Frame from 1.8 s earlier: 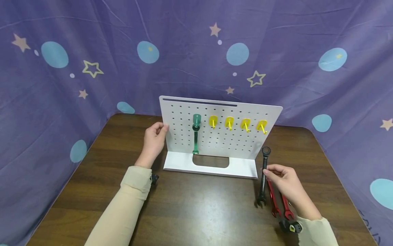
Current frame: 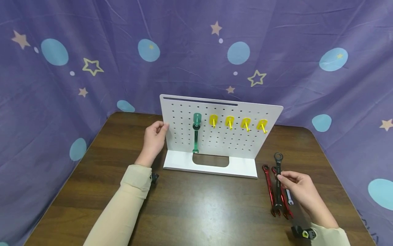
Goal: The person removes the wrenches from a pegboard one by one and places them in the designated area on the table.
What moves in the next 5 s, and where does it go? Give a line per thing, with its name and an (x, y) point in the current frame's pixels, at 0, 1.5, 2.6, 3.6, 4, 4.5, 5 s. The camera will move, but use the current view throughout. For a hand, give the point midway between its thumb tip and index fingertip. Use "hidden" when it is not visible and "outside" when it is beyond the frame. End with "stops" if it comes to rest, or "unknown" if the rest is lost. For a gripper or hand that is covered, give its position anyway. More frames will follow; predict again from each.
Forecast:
black combination wrench: (278, 183) (289, 189) (295, 193) stops
right hand: (274, 175) (283, 181) (288, 185) (291, 187) stops

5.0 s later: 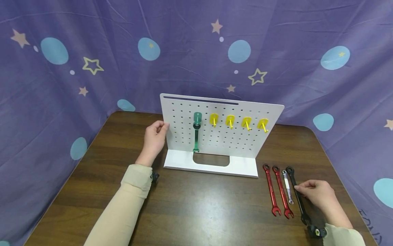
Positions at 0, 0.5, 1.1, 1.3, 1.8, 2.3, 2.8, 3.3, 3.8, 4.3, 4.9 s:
right hand: (294, 188) (297, 180) (289, 172) (285, 170) (273, 168) (265, 168) (252, 167) (244, 163) (236, 162) (232, 160) (225, 159)

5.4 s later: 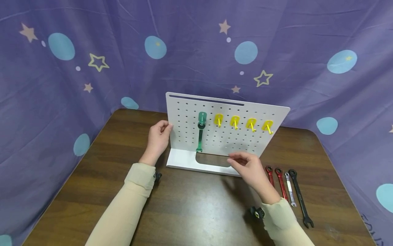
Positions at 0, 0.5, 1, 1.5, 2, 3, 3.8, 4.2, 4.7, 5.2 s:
green combination wrench: (201, 138) (201, 138) (201, 138) (201, 138) (201, 138) (199, 138) (199, 143) (200, 147) (200, 150) (200, 150)
right hand: (223, 158) (216, 156) (211, 155) (208, 153) (205, 147) (196, 138) (194, 141) (195, 144) stops

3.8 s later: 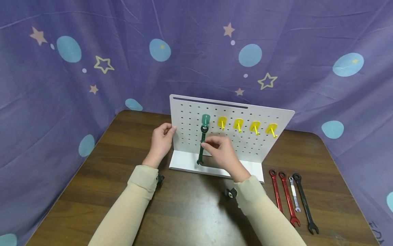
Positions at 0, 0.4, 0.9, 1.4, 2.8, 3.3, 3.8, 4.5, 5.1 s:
green combination wrench: (202, 146) (203, 149) (203, 152) (203, 153) (222, 162) (227, 163) (232, 165) (238, 167) (245, 169)
right hand: (197, 144) (198, 146) (198, 148) (198, 148) (216, 159) (222, 160) (227, 162) (233, 163) (240, 166)

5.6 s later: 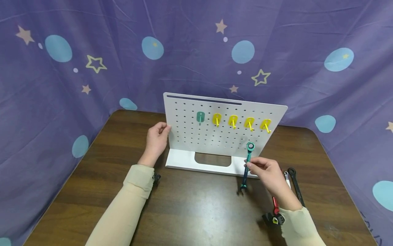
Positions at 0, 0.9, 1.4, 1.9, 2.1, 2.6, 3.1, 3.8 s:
green combination wrench: (247, 166) (265, 170) (275, 174) (286, 179) (290, 182) (299, 186) (308, 191) (309, 195)
right hand: (243, 163) (260, 166) (270, 168) (281, 173) (285, 175) (293, 179) (301, 184) (303, 187)

